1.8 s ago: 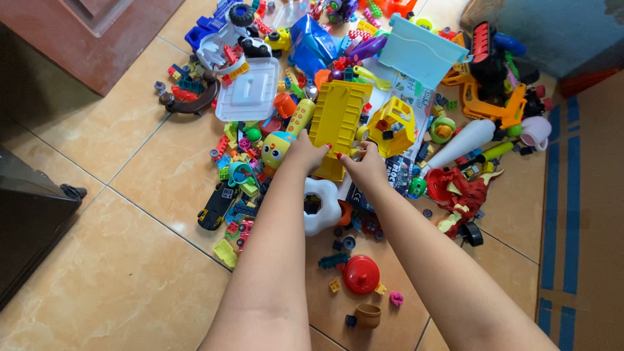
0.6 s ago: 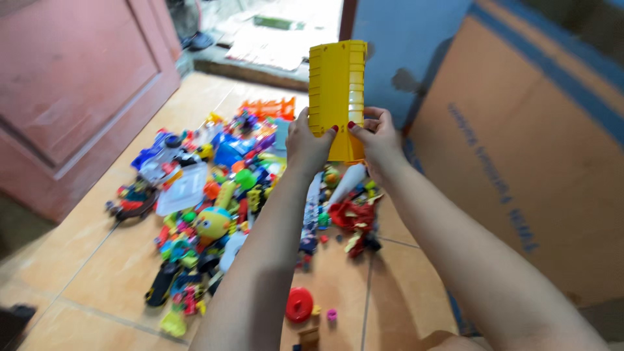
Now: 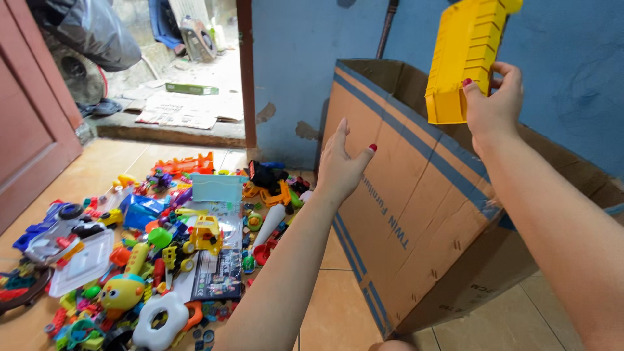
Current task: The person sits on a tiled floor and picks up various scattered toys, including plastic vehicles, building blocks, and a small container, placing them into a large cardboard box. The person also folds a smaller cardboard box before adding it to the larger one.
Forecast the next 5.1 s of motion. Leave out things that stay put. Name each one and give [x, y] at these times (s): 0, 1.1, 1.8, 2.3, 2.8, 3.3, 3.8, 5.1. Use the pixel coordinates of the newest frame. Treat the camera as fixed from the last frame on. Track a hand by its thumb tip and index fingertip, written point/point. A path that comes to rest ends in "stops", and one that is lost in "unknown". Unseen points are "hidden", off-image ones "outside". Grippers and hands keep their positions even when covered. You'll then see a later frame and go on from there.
yellow toy truck cab: [206, 234] [206, 234] [206, 234] [206, 239] [215, 217] [321, 97] [443, 99] hidden
left hand: [372, 149]/[341, 118] [263, 210]/[240, 196] [193, 260]/[180, 251] [198, 262]/[185, 253] [213, 236]/[204, 224] [304, 166]/[284, 135] [330, 168]/[310, 133] [158, 281]/[145, 265]
right hand: [466, 83]/[487, 66] [309, 182]/[313, 163] [222, 236]/[233, 224] [215, 256]/[225, 241] [228, 240]/[235, 223] [325, 134]/[342, 110] [428, 110]/[460, 88] [243, 268]/[256, 252]

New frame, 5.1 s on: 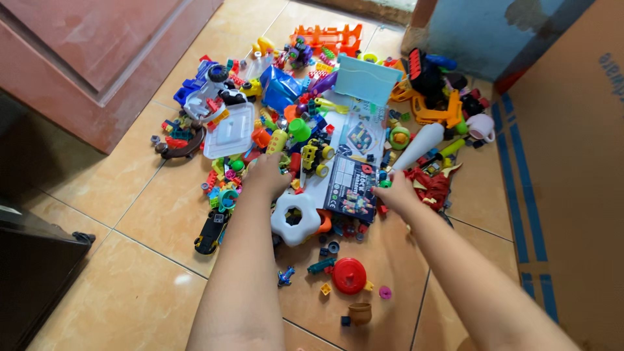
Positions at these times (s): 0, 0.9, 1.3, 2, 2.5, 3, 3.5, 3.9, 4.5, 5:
small printed cardboard toy box: [357, 161] [358, 141] [389, 127] [369, 107] [400, 127] [421, 163] [372, 242] [354, 255] [341, 272] [340, 252]
left hand: [290, 178]/[279, 154] [309, 181]/[299, 157] [362, 151]/[338, 124] [370, 117]/[356, 88] [379, 135]/[383, 107] [333, 168]/[342, 148] [297, 277]/[297, 250] [258, 302]/[267, 249] [272, 240]/[304, 238] [268, 241]/[305, 234]
right hand: [376, 190]/[393, 175] [384, 162]/[378, 160] [417, 169]/[412, 169] [385, 228]/[393, 211] [390, 218]/[421, 180] [467, 206]/[499, 168] [429, 258]/[438, 213] [417, 267]/[421, 215] [406, 250]/[397, 196] [401, 252]/[387, 202]

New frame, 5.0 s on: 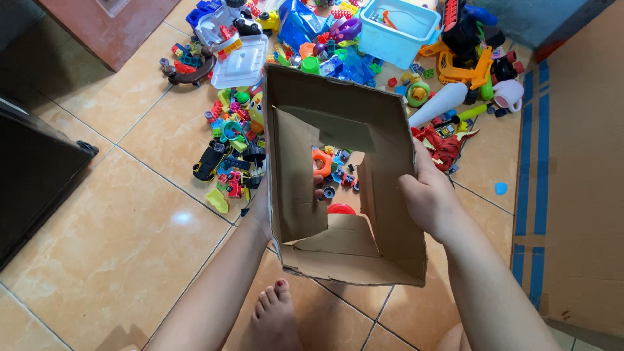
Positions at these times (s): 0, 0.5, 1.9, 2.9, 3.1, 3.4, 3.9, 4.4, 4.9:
small printed cardboard toy box: [343, 177] [333, 177] [355, 199] [338, 159] [342, 165] [336, 164] [332, 185] [332, 182] [339, 177]
left hand: [275, 156]/[312, 159] [257, 152]/[312, 150] [269, 163]/[322, 165] [252, 163]/[295, 150] [254, 160]/[293, 159] [232, 163]/[291, 147] [229, 164]/[302, 151] [231, 155]/[302, 143] [237, 155]/[310, 151]
right hand: [404, 179]/[400, 131] [398, 184]/[393, 138] [373, 144]/[377, 142] [376, 118]/[381, 109] [377, 108]/[386, 102] [372, 114]/[376, 104] [388, 107]/[387, 95] [373, 130]/[363, 106] [363, 144]/[362, 124]

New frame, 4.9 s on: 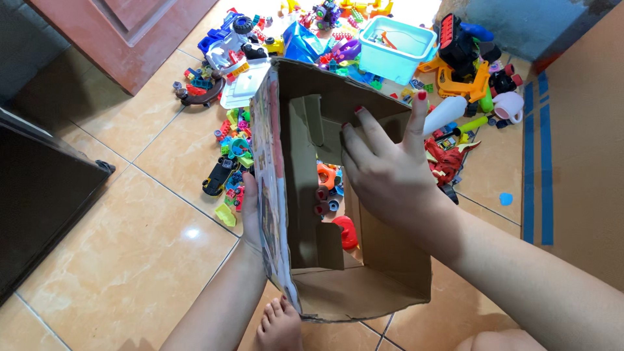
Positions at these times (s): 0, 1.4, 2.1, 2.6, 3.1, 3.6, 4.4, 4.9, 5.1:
small printed cardboard toy box: [336, 193] [303, 188] [298, 176] [296, 178] [284, 175] [298, 187] [300, 197] [308, 189] [312, 188]
left hand: [241, 174]/[309, 170] [226, 176]/[278, 162] [225, 173]/[271, 159] [254, 173]/[278, 176] [260, 170]/[284, 171] [260, 174]/[283, 176] [248, 181]/[269, 182] [253, 182]/[271, 183] [253, 182]/[271, 184]
right hand: [358, 162]/[355, 144] [385, 174]/[388, 153] [381, 215]/[335, 204] [350, 189]/[315, 180] [347, 185]/[316, 177] [362, 187]/[336, 180] [350, 157]/[331, 152] [382, 163]/[367, 159] [383, 166]/[369, 162]

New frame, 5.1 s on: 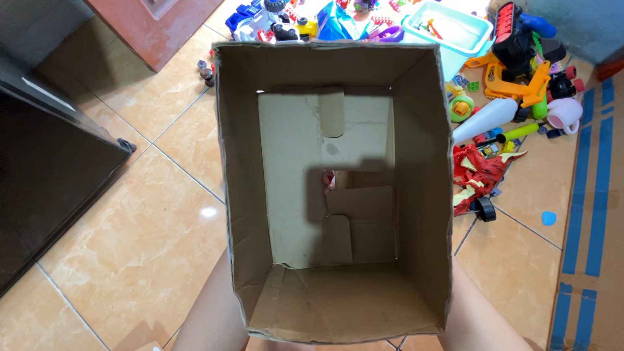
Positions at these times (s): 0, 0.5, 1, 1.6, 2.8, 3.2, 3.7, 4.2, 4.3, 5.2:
small printed cardboard toy box: [333, 190] [342, 196] [353, 181] [366, 179] [357, 174] [369, 170] [375, 168] [404, 169] [396, 169] [337, 148]
left hand: [270, 180]/[290, 182] [278, 172]/[294, 174] [307, 291]/[298, 291] [308, 286]/[296, 277] [278, 154]/[314, 145] [302, 141]/[343, 144] [321, 139]/[356, 158] [373, 178]/[308, 114] [357, 177]/[301, 113] [284, 148]/[259, 103]
right hand: [414, 172]/[398, 165] [422, 178]/[408, 171] [437, 171]/[425, 164] [466, 156]/[454, 148] [336, 184]/[344, 183] [339, 165]/[342, 169] [345, 172]/[343, 175] [360, 180]/[365, 172] [362, 182]/[365, 176] [460, 158]/[458, 150]

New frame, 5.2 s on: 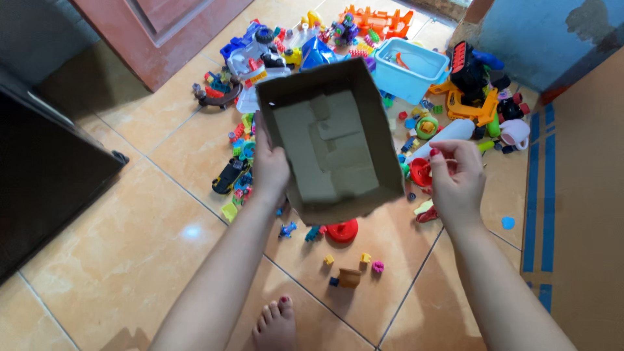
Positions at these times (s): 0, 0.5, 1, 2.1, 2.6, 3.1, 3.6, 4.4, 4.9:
small printed cardboard toy box: [330, 141] [213, 157] [156, 234] [145, 238] [145, 238] [145, 238] hidden hidden hidden
white flower-shaped ring: [292, 168] [292, 168] [292, 168] [292, 168] [281, 168] [333, 119] hidden hidden hidden
pair of black toy wheels on an axle: [270, 180] [270, 180] [270, 180] [270, 180] [263, 180] [285, 149] outside outside hidden
red round toy lid: [341, 229] [341, 229] [363, 183] [371, 192] stops
left hand: [281, 146]/[259, 105] [172, 186]/[141, 147] [107, 253]/[95, 218] [207, 193]/[199, 172] [262, 209]/[262, 193] [287, 174]/[282, 161] outside outside unknown
right hand: [434, 152]/[432, 145] [336, 264]/[318, 252] [338, 208]/[326, 194] [324, 205]/[317, 186] [307, 193]/[286, 178] [358, 156]/[341, 129] unknown

